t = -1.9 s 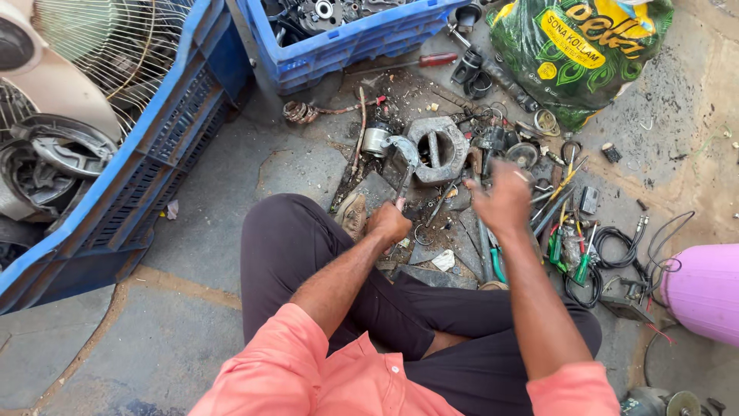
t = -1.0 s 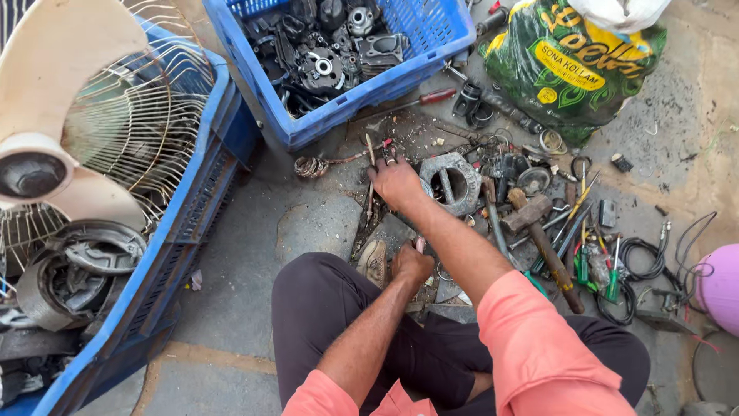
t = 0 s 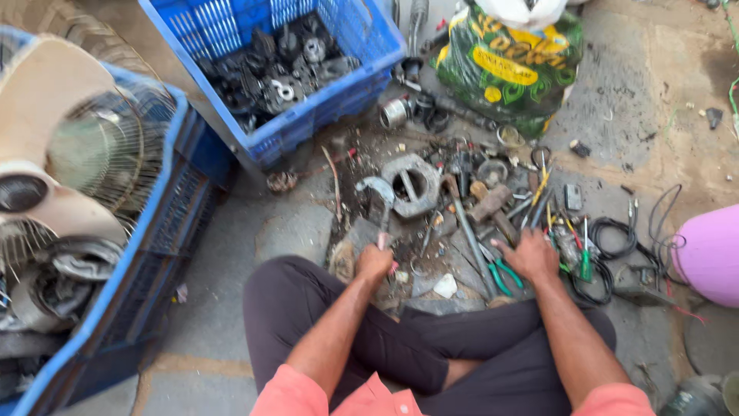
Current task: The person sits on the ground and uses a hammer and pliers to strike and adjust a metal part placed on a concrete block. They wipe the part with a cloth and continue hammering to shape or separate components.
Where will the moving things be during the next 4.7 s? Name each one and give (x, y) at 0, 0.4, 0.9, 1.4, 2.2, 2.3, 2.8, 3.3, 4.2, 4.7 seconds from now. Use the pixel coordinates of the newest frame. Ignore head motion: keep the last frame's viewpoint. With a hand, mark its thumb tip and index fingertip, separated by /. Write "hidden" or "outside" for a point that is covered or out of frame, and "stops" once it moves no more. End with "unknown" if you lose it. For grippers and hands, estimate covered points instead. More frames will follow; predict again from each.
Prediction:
wooden-handled hammer: (501, 220) (493, 227) (500, 215) (483, 197) (425, 202) (424, 199) (511, 196) (520, 213) stops
pink-handled pliers: (383, 235) (372, 243) (379, 233) (385, 236) (391, 244) (390, 243) (365, 220) (336, 191) (338, 185) (341, 188)
curved metal brake shoe: (379, 186) (368, 194) (372, 184) (374, 187) (381, 195) (380, 194) (343, 170) (320, 147) (321, 140) (327, 142)
hexagonal metal weight block: (410, 185) (410, 185) (410, 185) (410, 185) (410, 185) (410, 185) (410, 185) (410, 185) (404, 178) (418, 169)
left hand: (387, 251)/(384, 257) (386, 265)/(374, 270) (389, 255)/(380, 258) (393, 262)/(385, 257) (396, 259)/(388, 258) (397, 262)/(387, 257) (384, 231)/(373, 238) (354, 200)/(353, 213) (358, 194)/(359, 204) (361, 195)/(360, 205)
right hand: (494, 242)/(525, 232) (497, 251)/(522, 238) (509, 240)/(527, 234) (493, 221)/(510, 223) (434, 221)/(435, 235) (437, 220)/(437, 235) (507, 223)/(524, 231) (396, 204)/(424, 185) (394, 216)/(402, 180) (398, 203)/(414, 172)

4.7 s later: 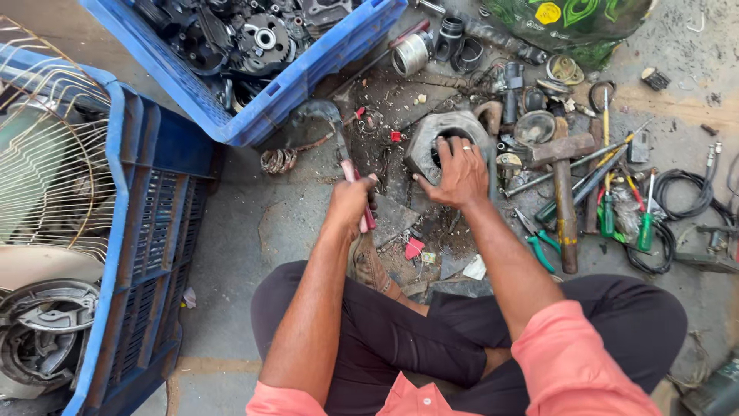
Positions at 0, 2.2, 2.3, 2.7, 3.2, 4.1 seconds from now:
wooden-handled hammer: (562, 177) hidden hidden hidden (551, 160) (567, 167)
pink-handled pliers: (348, 168) (416, 174) (416, 173) (420, 184) (394, 189) (399, 207)
curved metal brake shoe: (322, 109) (401, 122) (401, 122) (415, 129) (410, 134) (402, 143)
left hand: (373, 176)/(373, 188) (429, 188)/(415, 191) (425, 191)/(412, 197) (438, 199)/(418, 206) (414, 209)/(404, 206) (417, 224)/(391, 202)

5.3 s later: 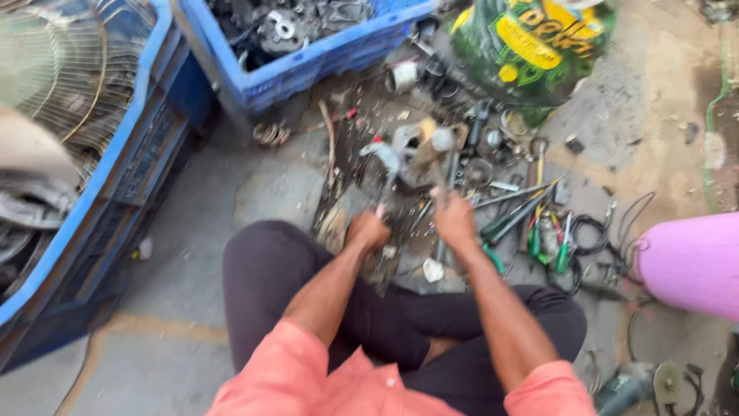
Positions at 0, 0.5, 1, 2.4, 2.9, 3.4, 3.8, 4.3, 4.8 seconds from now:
wooden-handled hammer: (438, 157) (447, 130) (444, 157) (466, 173) (479, 221) stops
pink-handled pliers: (382, 206) (390, 196) (390, 200) (395, 197) (410, 212) (410, 218) (409, 218) (403, 216) (402, 209)
curved metal brake shoe: (386, 154) (397, 141) (394, 156) (402, 150) (443, 172) (443, 185) (450, 187) (445, 180) (441, 159)
left hand: (386, 217)/(378, 208) (389, 229)/(383, 223) (393, 214)/(385, 209) (399, 220)/(385, 209) (397, 231)/(394, 214) (399, 233)/(393, 214) (395, 232)/(396, 206) (389, 230)/(386, 210) (392, 229)/(388, 211)
right hand: (433, 174)/(445, 179) (439, 171)/(447, 165) (445, 183)/(448, 196) (448, 184)/(468, 164) (462, 188)/(415, 158) (464, 196)/(415, 172) (468, 204)/(426, 168) (449, 201)/(436, 146) (445, 194)/(440, 137)

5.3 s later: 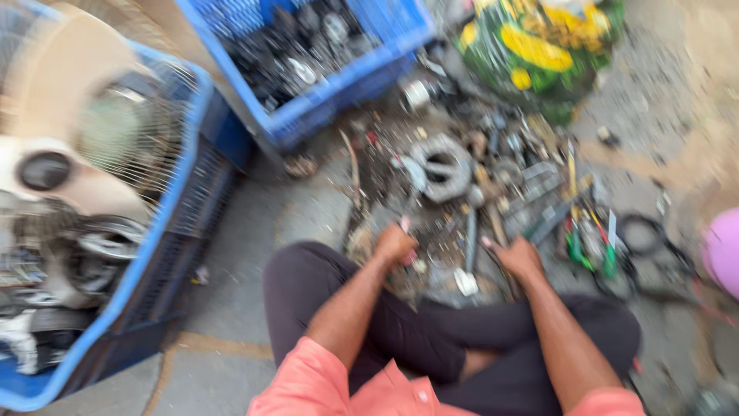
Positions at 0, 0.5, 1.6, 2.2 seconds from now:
wooden-handled hammer: (494, 214) (493, 208) (464, 212) (462, 213)
left hand: (413, 242)/(409, 247) (421, 229)/(403, 241) (417, 248)/(402, 246) (402, 251)/(400, 244)
right hand: (485, 242)/(514, 248) (486, 240)/(495, 244) (462, 243)/(473, 235) (459, 244)/(470, 236)

